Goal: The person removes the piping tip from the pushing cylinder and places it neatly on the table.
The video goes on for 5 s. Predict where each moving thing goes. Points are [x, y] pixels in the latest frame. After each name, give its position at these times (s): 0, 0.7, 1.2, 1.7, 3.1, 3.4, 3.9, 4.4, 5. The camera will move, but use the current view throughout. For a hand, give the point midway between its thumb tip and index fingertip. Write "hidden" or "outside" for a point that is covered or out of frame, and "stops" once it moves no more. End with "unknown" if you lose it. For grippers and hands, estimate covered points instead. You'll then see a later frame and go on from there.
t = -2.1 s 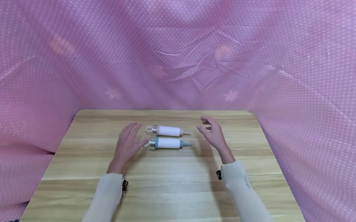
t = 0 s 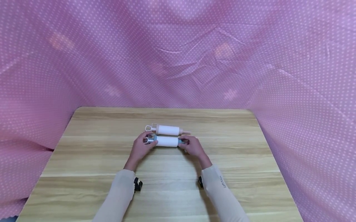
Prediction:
white icing syringe with blue collar: [166, 142] [166, 141] [165, 140] [165, 142] [171, 119] [172, 116] stops
blue screw ring: [180, 142] [179, 142] [178, 141] [179, 142] [187, 120] [189, 116] [188, 112] [187, 115] [188, 115]
long blue piping tip: [185, 142] [185, 142] [183, 141] hidden [196, 120] [197, 115] [195, 112] [195, 115] [196, 115]
left hand: [153, 137] [152, 137] [152, 136] [151, 137] [154, 116] stops
right hand: [176, 142] [175, 141] [174, 140] [175, 142] [183, 117] [185, 113] [185, 111] [186, 115] [186, 116]

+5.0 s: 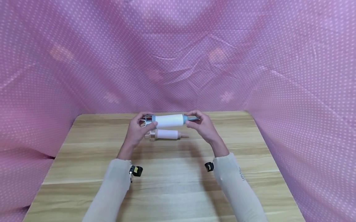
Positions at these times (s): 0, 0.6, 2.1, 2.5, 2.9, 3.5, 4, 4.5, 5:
white icing syringe with blue collar: [169, 121] [166, 121] [171, 125] [170, 125] [169, 123] [169, 125] [169, 125] [169, 125] [160, 123]
long blue piping tip: [193, 118] [193, 120] [197, 124] [197, 125] [196, 124] [196, 124] [195, 123] hidden hidden

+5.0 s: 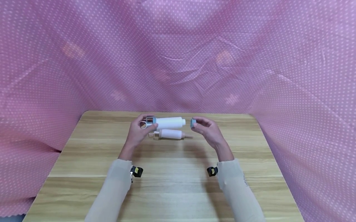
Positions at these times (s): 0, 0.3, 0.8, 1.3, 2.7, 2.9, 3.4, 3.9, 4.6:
white icing syringe with blue collar: [168, 123] [159, 117] [147, 123] [144, 130] [137, 136] [137, 136] [139, 143] stops
blue screw ring: [193, 123] [196, 124] [200, 126] [202, 128] [201, 128] [200, 129] [198, 127] [196, 125] [186, 127]
left hand: [152, 121] [141, 121] [125, 123] [117, 127] [115, 131] [114, 130] [119, 127] [138, 122] [155, 125]
right hand: [190, 123] [193, 122] [198, 123] [200, 125] [199, 127] [198, 127] [196, 125] [194, 123] [184, 126]

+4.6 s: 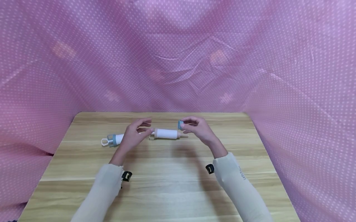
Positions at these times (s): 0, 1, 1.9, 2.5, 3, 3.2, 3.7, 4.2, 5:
blue screw ring: [181, 125] [170, 127] [168, 128] [171, 127] [171, 128] stops
long blue piping tip: hidden hidden [175, 129] [177, 127] [176, 128] [176, 128] [169, 129] stops
left hand: [150, 124] [167, 128] [166, 128] [167, 128] [169, 129] stops
right hand: [179, 124] [168, 128] [176, 129] [178, 127] [176, 128] [176, 129] [175, 129] [172, 127] [171, 128]

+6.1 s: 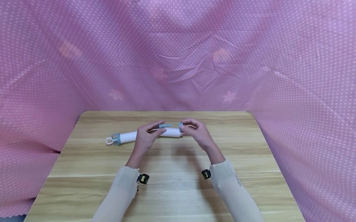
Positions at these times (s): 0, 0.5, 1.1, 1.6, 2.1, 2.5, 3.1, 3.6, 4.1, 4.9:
blue screw ring: [181, 126] [189, 126] [198, 129] [208, 132] [215, 135] [217, 138] [217, 141] stops
long blue piping tip: [165, 126] [152, 127] [140, 132] [132, 137] [128, 143] [128, 145] [129, 146] stops
left hand: [162, 125] [148, 126] [136, 131] [127, 137] [123, 142] [123, 144] [123, 145] [124, 146] [128, 143] [141, 136]
right hand: [179, 125] [187, 125] [196, 128] [204, 132] [210, 134] [212, 137] [212, 140] [214, 138] [213, 134] [198, 132]

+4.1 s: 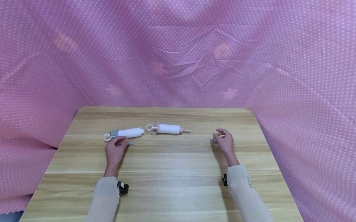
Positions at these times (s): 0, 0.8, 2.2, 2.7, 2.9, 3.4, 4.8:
left hand: [125, 139] [139, 133] [157, 124] [158, 127] [159, 127] [159, 128] [156, 131]
right hand: [213, 132] [197, 130] [179, 129] [179, 129] [179, 129] [180, 130] [182, 135]

